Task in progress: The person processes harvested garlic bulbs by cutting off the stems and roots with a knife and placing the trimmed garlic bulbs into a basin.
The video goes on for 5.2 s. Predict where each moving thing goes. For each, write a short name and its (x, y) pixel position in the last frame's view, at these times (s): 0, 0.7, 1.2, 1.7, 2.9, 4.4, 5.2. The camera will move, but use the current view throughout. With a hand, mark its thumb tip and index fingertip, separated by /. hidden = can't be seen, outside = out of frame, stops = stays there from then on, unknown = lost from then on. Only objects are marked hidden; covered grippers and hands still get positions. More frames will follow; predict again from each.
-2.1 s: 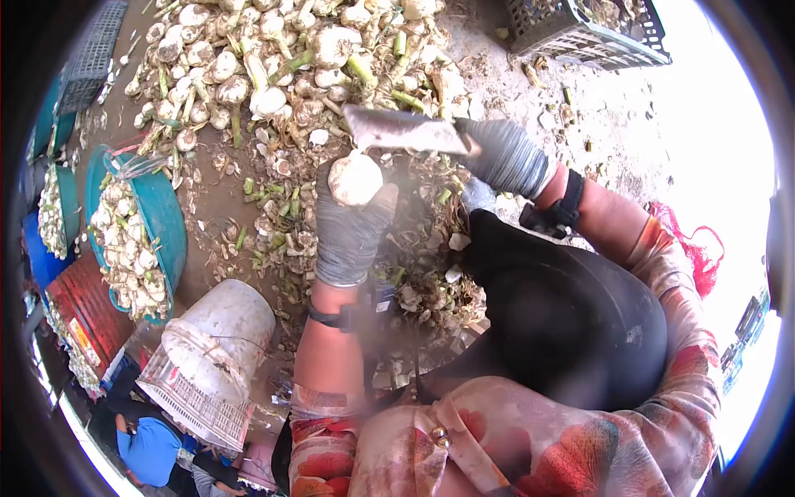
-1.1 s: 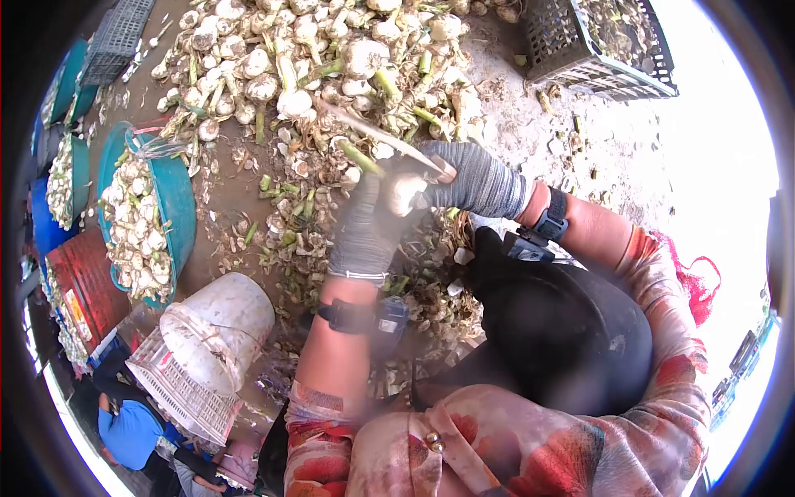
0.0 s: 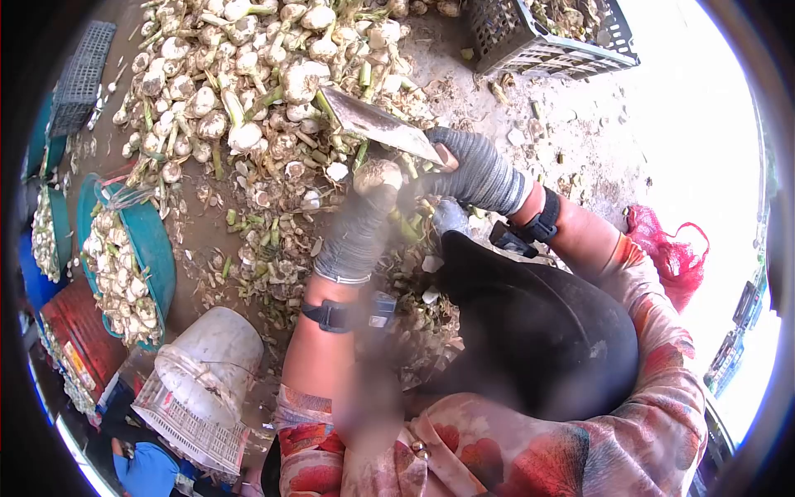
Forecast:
cleaver knife: (385, 127) (354, 241) (375, 129) (358, 220) (374, 221) (354, 108) (362, 232)
garlic bulb: (378, 179) (353, 195) (371, 206) (371, 190) hidden hidden hidden
garlic bulb: hidden hidden hidden hidden (368, 185) (378, 201) (351, 194)
left hand: (395, 175)/(412, 161) (372, 217)/(356, 187) (399, 223)/(368, 181) (386, 214)/(383, 203) (390, 212)/(387, 196) (396, 199)/(373, 166) (377, 219)/(350, 182)
right hand: (416, 187)/(416, 156) (435, 225)/(425, 213) (411, 188)/(412, 178) (416, 217)/(416, 188) (436, 214)/(431, 195) (388, 168)/(393, 160) (437, 207)/(424, 196)

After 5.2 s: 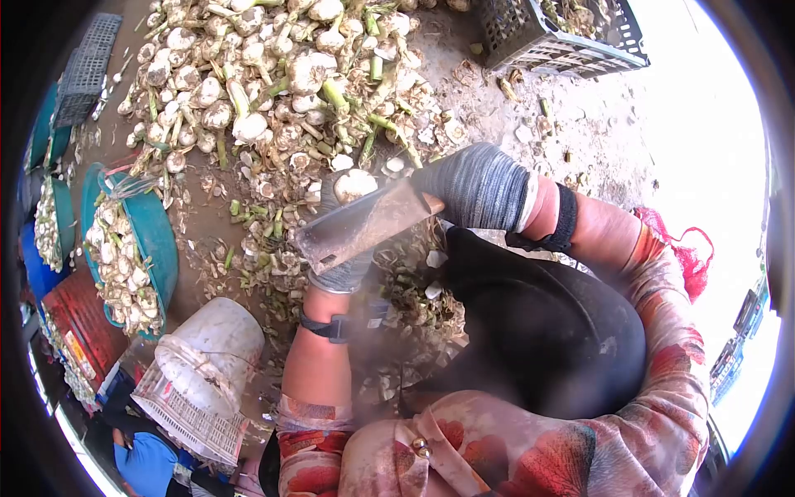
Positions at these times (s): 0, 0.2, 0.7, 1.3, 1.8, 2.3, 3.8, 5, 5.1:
cleaver knife: (365, 225) (376, 206) (409, 54) (394, 122) (359, 228) (442, 126) (421, 134) (380, 216) (390, 212)
garlic bulb: hidden hidden hidden (371, 168) (360, 184) (363, 200) hidden hidden hidden
garlic bulb: hidden hidden hidden hidden hidden hidden (409, 158) (367, 186) (375, 187)
left hand: (381, 212)/(355, 174) (386, 227)/(366, 191) (158, 250)/(159, 231) (399, 177)/(381, 139) (387, 206)/(354, 166) (408, 215)/(358, 170) (440, 169)/(419, 135) (393, 215)/(370, 181) (401, 216)/(372, 180)
right hand: (442, 202)/(429, 190) (448, 180)/(442, 168) (418, 98)/(432, 88) (425, 169)/(419, 141) (433, 213)/(422, 196) (438, 146)/(449, 147) (428, 182)/(434, 166) (441, 200)/(430, 184) (448, 184)/(438, 167)

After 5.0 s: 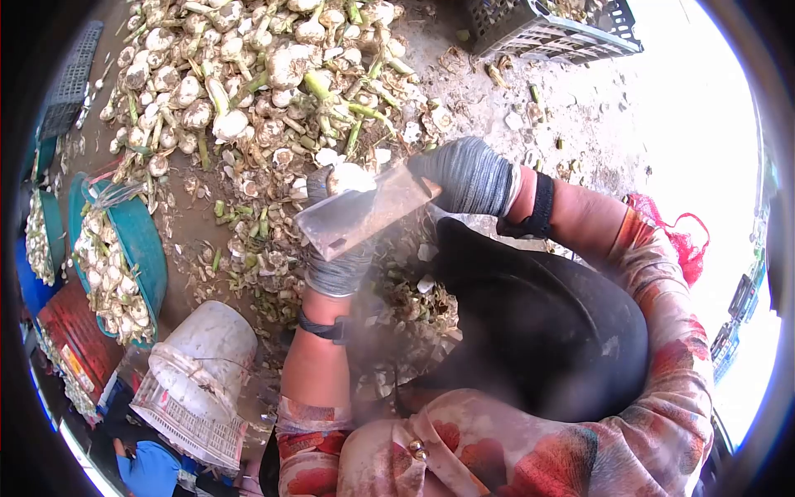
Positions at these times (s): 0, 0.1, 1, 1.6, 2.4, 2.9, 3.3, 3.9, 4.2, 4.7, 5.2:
cleaver knife: (366, 211) (377, 207) (348, 179) (392, 99) (344, 82) (338, 105) (307, 234) (390, 96) (420, 76) (405, 70) (306, 183)
white garlic bulb with thick stem: (230, 125) (230, 125) (230, 125) (230, 125) (319, 181) (303, 161) (315, 176) (266, 202) (82, 286) (80, 238) (80, 238)
large garlic bulb: hidden hidden hidden hidden hidden hidden hidden hidden hidden (294, 72) (311, 134)
left hand: (380, 210)/(354, 175) (389, 210)/(356, 174) (342, 187)/(340, 174) (217, 115)/(206, 117) (341, 193)/(322, 166) (322, 163)/(323, 142) (343, 219)/(317, 186) (281, 219)/(245, 189) (74, 278)/(87, 232) (322, 73)/(278, 73) (322, 181)/(314, 156)
right hand: (430, 192)/(418, 176) (437, 175)/(426, 158) (414, 181)/(412, 157) (428, 133)/(439, 129) (373, 148)/(385, 132) (363, 161)/(363, 145) (395, 200)/(369, 182) (422, 128)/(439, 117) (441, 116)/(459, 114) (425, 105)/(441, 102) (398, 156)/(384, 137)

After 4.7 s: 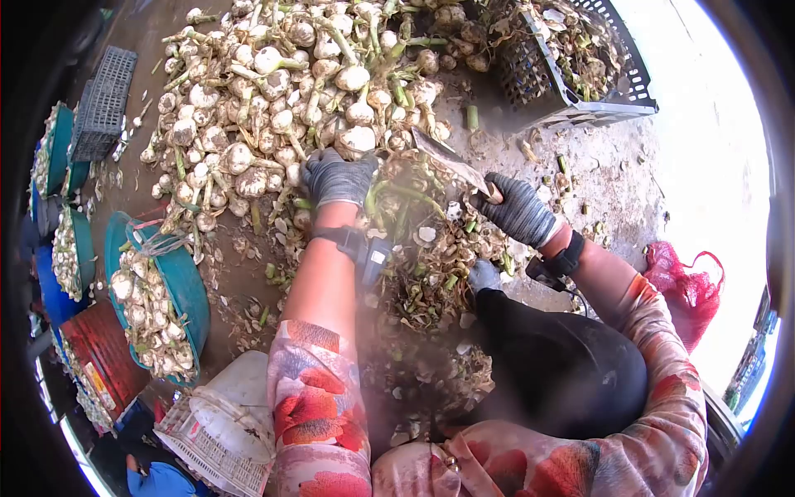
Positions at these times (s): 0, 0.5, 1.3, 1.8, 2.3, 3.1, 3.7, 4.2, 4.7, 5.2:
cleaver knife: (452, 163) (376, 279) (393, 284) (389, 205) (402, 273) (370, 291) (437, 173) (378, 225) (360, 283) (429, 180)
large garlic bulb: (348, 155) (373, 227) (372, 257) (370, 272) (379, 272) (363, 259) hidden hidden hidden hidden
garlic bulb with green stem: (360, 218) (360, 218) (360, 218) (360, 218) (360, 218) (360, 218) (360, 218) (338, 200) (337, 247) (359, 288)
left hand: (374, 160)/(331, 154) (385, 271)/(375, 246) (390, 290)/(376, 266) (407, 289)/(371, 254) (401, 316)/(395, 286) (389, 275)/(378, 257) (270, 201)/(258, 198) (349, 222)/(327, 192) (357, 276)/(346, 258) (399, 297)/(364, 268)
right hand: (471, 199)/(483, 191) (453, 257)/(442, 241) (444, 250)/(433, 229) (434, 259)/(440, 246) (449, 242)/(449, 226) (427, 289)/(418, 254) (461, 208)/(473, 205) (439, 231)/(442, 215) (431, 272)/(421, 258) (454, 213)/(461, 204)

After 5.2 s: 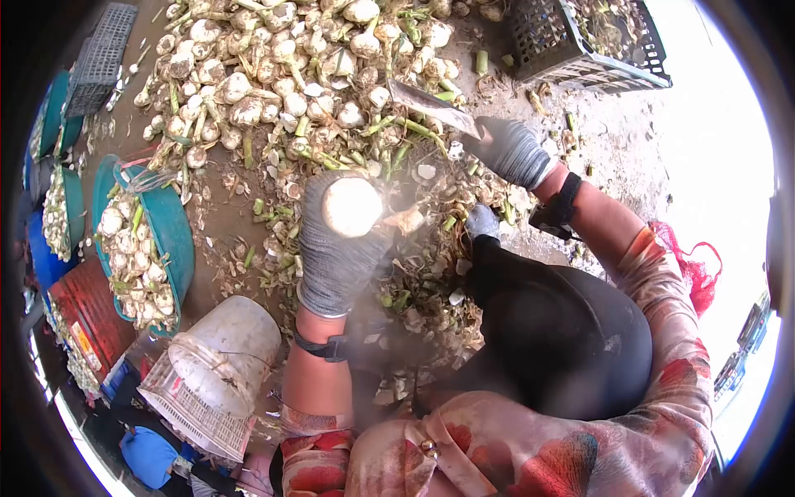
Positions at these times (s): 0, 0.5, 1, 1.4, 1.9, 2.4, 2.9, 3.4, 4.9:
cleaver knife: (435, 109) (356, 170) (384, 101) (398, 117) (391, 212) (459, 104) (540, 161) hidden hidden
garlic bulb with green stem: (352, 206) (387, 201) (393, 195) (371, 175) (367, 185) hidden hidden hidden hidden
garlic bulb with brown roots: hidden hidden hidden hidden hidden hidden (304, 224) (370, 319) (384, 346)
left hand: (396, 216)/(360, 178) (389, 180)/(390, 158) (408, 193)/(389, 160) (406, 193)/(394, 164) (399, 217)/(379, 181) (201, 175)/(207, 162) (248, 220)/(275, 203) (329, 314)/(347, 285) (369, 338)/(372, 315)
right hand: (459, 143)/(466, 138) (411, 210)/(411, 175) (417, 163)/(418, 150) (428, 170)/(433, 164) (457, 179)/(451, 169) (479, 141)/(491, 134) (566, 212)/(576, 194) (562, 270)/(562, 256) (590, 286)/(593, 279)

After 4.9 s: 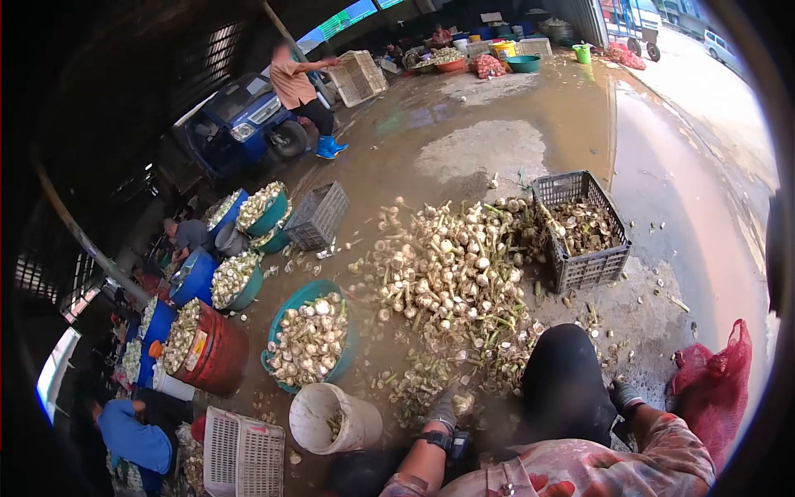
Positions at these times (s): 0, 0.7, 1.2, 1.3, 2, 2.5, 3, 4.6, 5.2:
cleaver knife: hidden hidden (492, 296) (474, 302) (467, 277) (466, 297) (450, 337) (519, 320) (541, 313)
garlic bulb with brown roots: (462, 404) (467, 403) (480, 337) (479, 333) (463, 324) (455, 313) (456, 326) hidden hidden
left hand: (457, 387)/(461, 386) (467, 388)/(470, 383) (475, 316)/(478, 319) (474, 312)/(476, 314) (468, 322)/(464, 310) (448, 311)/(456, 306) (453, 349)/(451, 341) (317, 346)/(328, 358) (329, 337)/(298, 336)
right hand: (605, 391)/(611, 390) (602, 384)/(608, 381) (514, 309)/(521, 304) (499, 307)/(504, 302) (470, 302)/(483, 309) (472, 312)/(473, 321) (481, 325)/(477, 320) (536, 331)/(536, 322) (562, 327)/(560, 316)

